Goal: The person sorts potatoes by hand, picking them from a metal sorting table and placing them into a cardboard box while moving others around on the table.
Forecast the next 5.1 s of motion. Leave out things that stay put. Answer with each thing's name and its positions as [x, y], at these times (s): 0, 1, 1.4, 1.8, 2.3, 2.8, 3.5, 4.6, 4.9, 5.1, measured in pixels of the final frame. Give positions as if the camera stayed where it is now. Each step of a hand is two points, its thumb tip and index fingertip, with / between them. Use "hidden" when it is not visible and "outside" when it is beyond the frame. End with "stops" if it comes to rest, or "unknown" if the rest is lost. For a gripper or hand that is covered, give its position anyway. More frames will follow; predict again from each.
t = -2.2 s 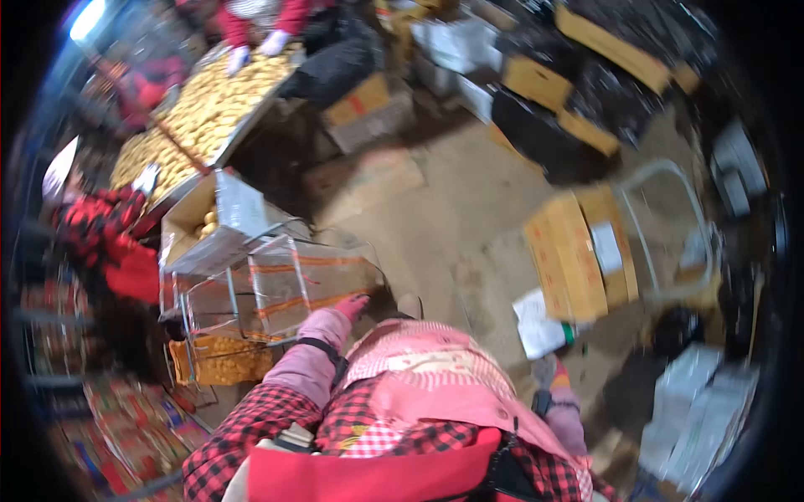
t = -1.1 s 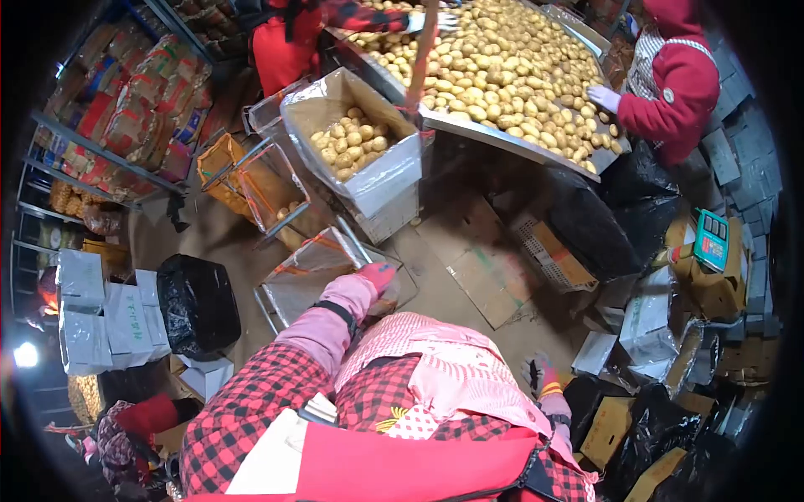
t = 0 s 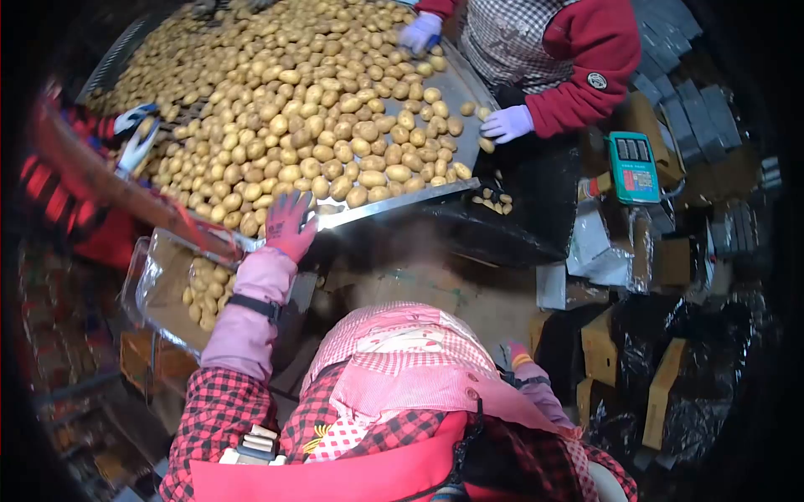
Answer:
oval yellow potato: hidden [326, 201] [320, 208] [352, 197] [329, 228] [306, 248] [278, 285] hidden hidden hidden
oval yellow potato: hidden hidden hidden [365, 158] [335, 191] [297, 215] [259, 259] hidden hidden hidden
left hand: [319, 222]/[311, 197] [298, 212]/[296, 186] [316, 177]/[330, 178] [341, 158]/[359, 162] [322, 183]/[337, 188] [278, 214]/[297, 205] [247, 270]/[254, 246] [146, 425]/[146, 402] [228, 349]/[234, 330] [240, 400]/[234, 389]
right hand: [500, 345]/[499, 339] [367, 127]/[375, 104] [396, 142]/[401, 128] [368, 164]/[368, 143] [376, 120]/[380, 114] [320, 115]/[309, 108] [273, 200]/[262, 175] [236, 300]/[238, 308] [241, 349]/[221, 341] [274, 334]/[252, 326]

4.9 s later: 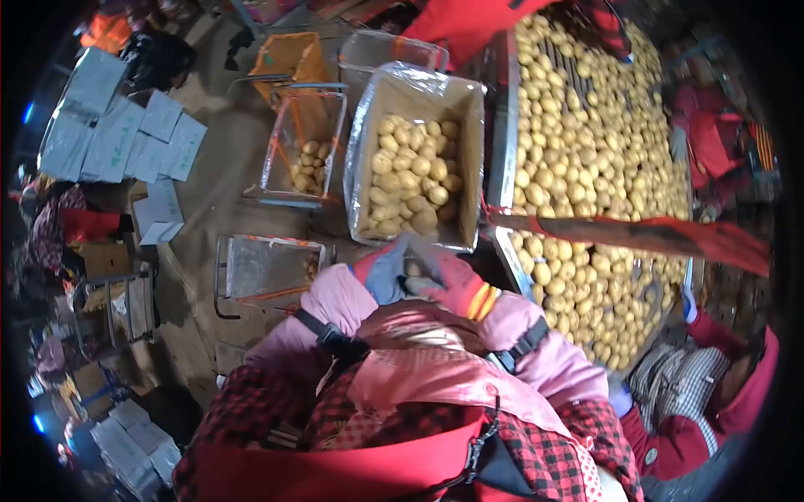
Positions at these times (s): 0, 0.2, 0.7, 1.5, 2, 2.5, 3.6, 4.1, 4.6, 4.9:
left hand: [401, 240]/[424, 241] [318, 249]/[326, 231] [380, 201]/[379, 198] [414, 146]/[403, 144] [438, 161]/[422, 155] [419, 256]/[432, 254] [368, 173]/[374, 173] [428, 220]/[434, 215] [415, 224]/[426, 220] [415, 231]/[415, 228]
right hand: [424, 277]/[419, 239] [440, 302]/[437, 267] [509, 332]/[513, 316] [509, 295]/[527, 265] [513, 292]/[531, 259] [513, 293]/[533, 262] [516, 289]/[539, 262] [516, 307]/[543, 281] [514, 315]/[537, 290] [513, 312]/[529, 295]

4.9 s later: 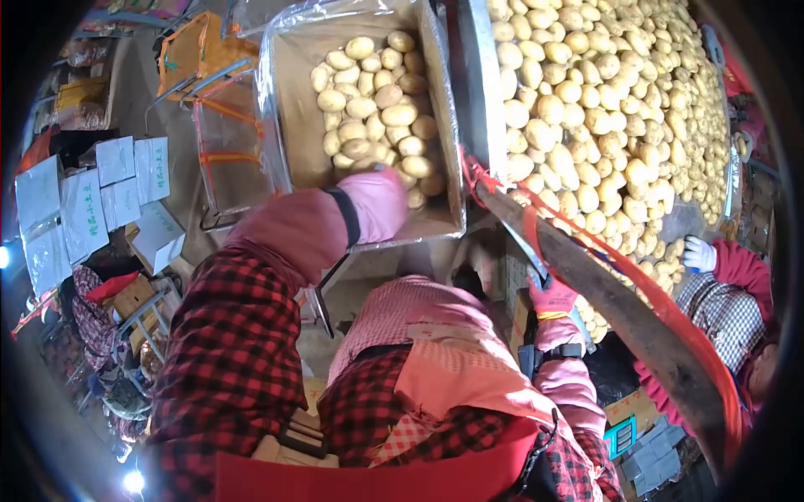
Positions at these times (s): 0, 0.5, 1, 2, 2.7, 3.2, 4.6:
left hand: [389, 206]/[388, 200] [381, 208]/[381, 205] [393, 212]/[399, 166] [74, 242]/[59, 225] outside [610, 338]/[647, 334] [560, 272]/[581, 251]
right hand: [528, 274]/[547, 252] [527, 279]/[547, 259] [528, 278]/[555, 247] [532, 276]/[551, 243] [541, 315]/[570, 290] [573, 265]/[601, 244] [621, 250]/[639, 238]

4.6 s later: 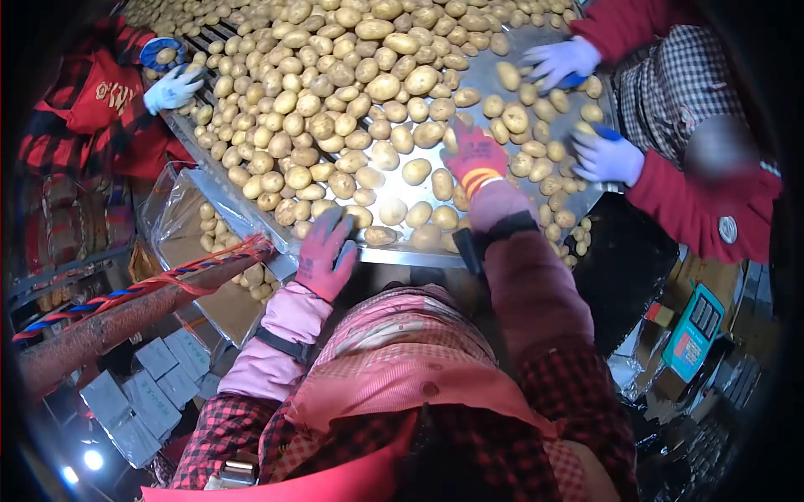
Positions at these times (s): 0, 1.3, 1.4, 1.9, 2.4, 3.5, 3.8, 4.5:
round yellow potato: hidden [324, 305] [326, 301] [277, 333] hidden hidden hidden hidden
oval yellow potato: hidden [346, 281] [342, 277] [289, 304] hidden hidden hidden hidden
yellow potato: hidden [385, 212] [384, 205] [256, 313] hidden hidden hidden hidden
pale oval potato: hidden hidden hidden hidden hidden [372, 221] [346, 233] [284, 306]
left hand: [353, 249]/[349, 217] [328, 268]/[355, 262] [329, 264]/[358, 256] [253, 295]/[283, 278] [225, 303]/[245, 292] [355, 194]/[391, 191] [330, 215]/[352, 194] [243, 271]/[274, 262]
right hand: [449, 154]/[462, 121] [390, 221]/[388, 192] [380, 229]/[381, 193] [422, 154]/[421, 141] [387, 173]/[376, 148] [477, 149]/[478, 133] [458, 124]/[448, 101] [427, 243]/[430, 210]

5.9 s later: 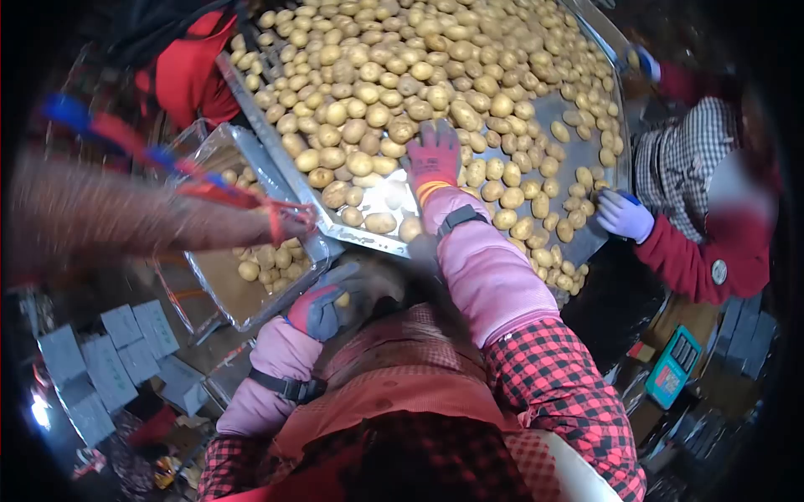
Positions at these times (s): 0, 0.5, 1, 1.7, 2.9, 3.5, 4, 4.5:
small potato: [342, 299] [376, 265] [409, 233] hidden hidden hidden hidden hidden
left hand: [339, 285]/[353, 263] [447, 232]/[462, 222] [396, 222]/[417, 219] [229, 356]/[231, 347] [429, 100]/[411, 72] [577, 232]/[611, 180] [664, 385]/[698, 357] [652, 424]/[696, 382]
right hand: [404, 159]/[412, 140] [449, 211]/[449, 201] [477, 134]/[457, 132] [413, 312]/[400, 301] [521, 329]/[527, 309] [538, 312]/[546, 291] [577, 339]/[587, 323] [694, 397]/[715, 383]

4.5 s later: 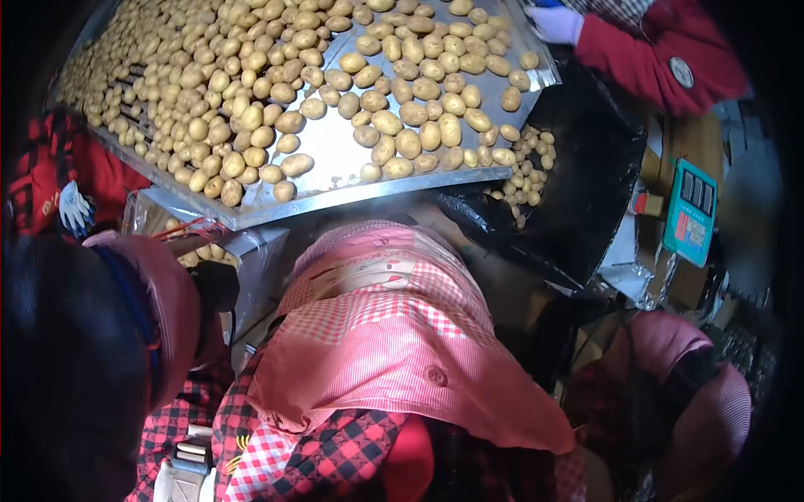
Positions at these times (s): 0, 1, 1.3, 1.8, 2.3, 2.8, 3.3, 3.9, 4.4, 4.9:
brown-spotted potato: hidden hidden [344, 178] [335, 185] [277, 193] [294, 208] [269, 224] [228, 274] [217, 338] hidden
oblong spotted potato: hidden hidden hidden [357, 172] [292, 178] [309, 190] [283, 205] [236, 256] [215, 324] hidden
small round potato: hidden hidden hidden hidden hidden [294, 179] [267, 196] [218, 251] [206, 329] hidden
smooth yellow potato: hidden hidden hidden hidden hidden hidden [355, 110] [217, 238] [201, 314] hidden
left hand: [267, 424]/[370, 313] [321, 142]/[344, 137] [352, 158]/[378, 148] [324, 167]/[346, 159] [260, 162]/[295, 147] [282, 170]/[313, 160] [249, 187]/[282, 171] [205, 247]/[223, 220] [193, 329]/[193, 316] [188, 264]/[184, 258]
right hand: [712, 263]/[743, 230] [474, 138]/[489, 119] [427, 175]/[432, 151] [379, 162]/[376, 142] [396, 95]/[390, 69] [333, 161]/[323, 140] [349, 109]/[349, 108] [225, 234]/[212, 212] [283, 255]/[282, 244] [323, 244]/[318, 227]

